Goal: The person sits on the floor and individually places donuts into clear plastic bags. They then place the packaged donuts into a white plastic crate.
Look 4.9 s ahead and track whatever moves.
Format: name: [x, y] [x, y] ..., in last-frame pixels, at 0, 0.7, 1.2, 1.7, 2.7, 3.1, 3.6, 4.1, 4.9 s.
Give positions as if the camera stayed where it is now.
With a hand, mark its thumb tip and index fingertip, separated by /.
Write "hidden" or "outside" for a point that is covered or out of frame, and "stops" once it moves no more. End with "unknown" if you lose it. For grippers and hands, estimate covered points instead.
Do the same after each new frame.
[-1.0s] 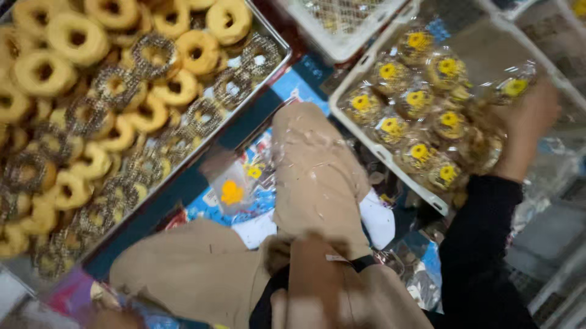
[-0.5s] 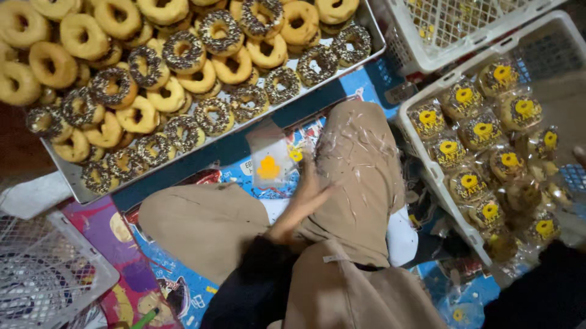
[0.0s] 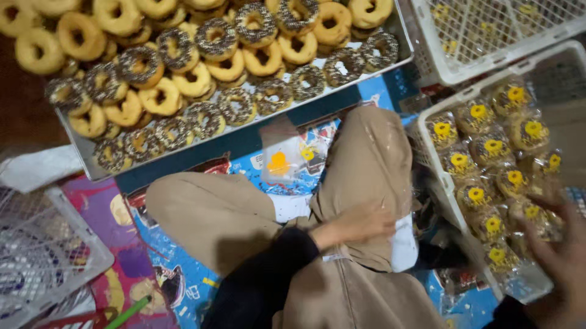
chocolate sprinkle donut: [297, 13] [297, 13] [297, 13] [297, 13] outside [267, 116] [215, 193] [253, 280] [209, 239]
clear plastic bag with yellow logo: [309, 154] [297, 166] [233, 217] [248, 200] [183, 151] [181, 140] [195, 200] [242, 284] [202, 232]
left hand: [382, 232]/[387, 226] outside/[136, 311] [199, 224]/[237, 197] [239, 187]/[261, 184] [160, 151]/[170, 144] [157, 139]/[175, 115] [209, 193]/[183, 167] [238, 266]/[231, 261] [164, 206]/[167, 209]
right hand: [509, 221]/[534, 198] [293, 150]/[298, 147] [265, 245]/[247, 232] [260, 223]/[244, 212] [289, 39]/outside [272, 133]/[276, 90] [234, 216]/[226, 191] [254, 263]/[241, 252] [238, 205]/[229, 188]

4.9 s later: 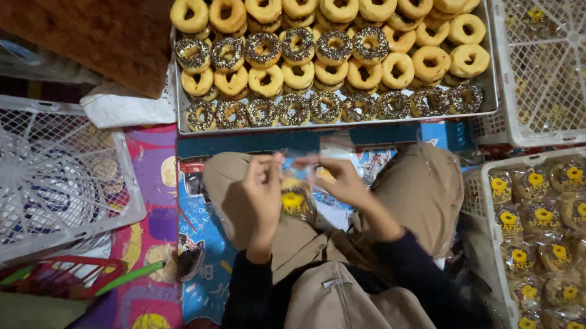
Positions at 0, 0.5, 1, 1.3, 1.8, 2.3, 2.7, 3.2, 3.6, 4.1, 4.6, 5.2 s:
chocolate sprinkle donut: [295, 201] [288, 161] [299, 143] stops
chocolate sprinkle donut: [370, 45] [370, 45] [370, 45] [370, 45] [374, 74] [300, 150] [338, 197] [343, 192] [313, 214] [278, 179] hidden hidden
clear plastic bag with yellow logo: [294, 192] [286, 162] [299, 143] stops
clear plastic bag with yellow logo: hidden [329, 165] [333, 162] [326, 157] [271, 147] [278, 144] [333, 189] [341, 196] [312, 207] [276, 180] hidden hidden
clear plastic bag with yellow logo: hidden hidden hidden hidden hidden hidden hidden hidden hidden [332, 165] [336, 162] [253, 149]
left hand: [277, 157]/[275, 162] [272, 171]/[269, 174] [353, 165]/[354, 159] [303, 160]/[302, 143] [249, 143]/[263, 129] [290, 148]/[289, 125] [310, 173]/[314, 160] [345, 227]/[345, 217] [299, 173]/[291, 174] [264, 181]/[261, 189] [337, 163]/[329, 150] [228, 140]/[241, 134]
right hand: [318, 183]/[312, 167] [323, 164]/[330, 158] [352, 176]/[345, 167] [338, 198]/[332, 166] [367, 95]/[388, 68] [334, 170]/[334, 147] [345, 196]/[338, 179] [366, 222]/[360, 206] [355, 187]/[353, 164] [314, 171]/[321, 179] [343, 177]/[339, 171] [324, 80]/[359, 59]

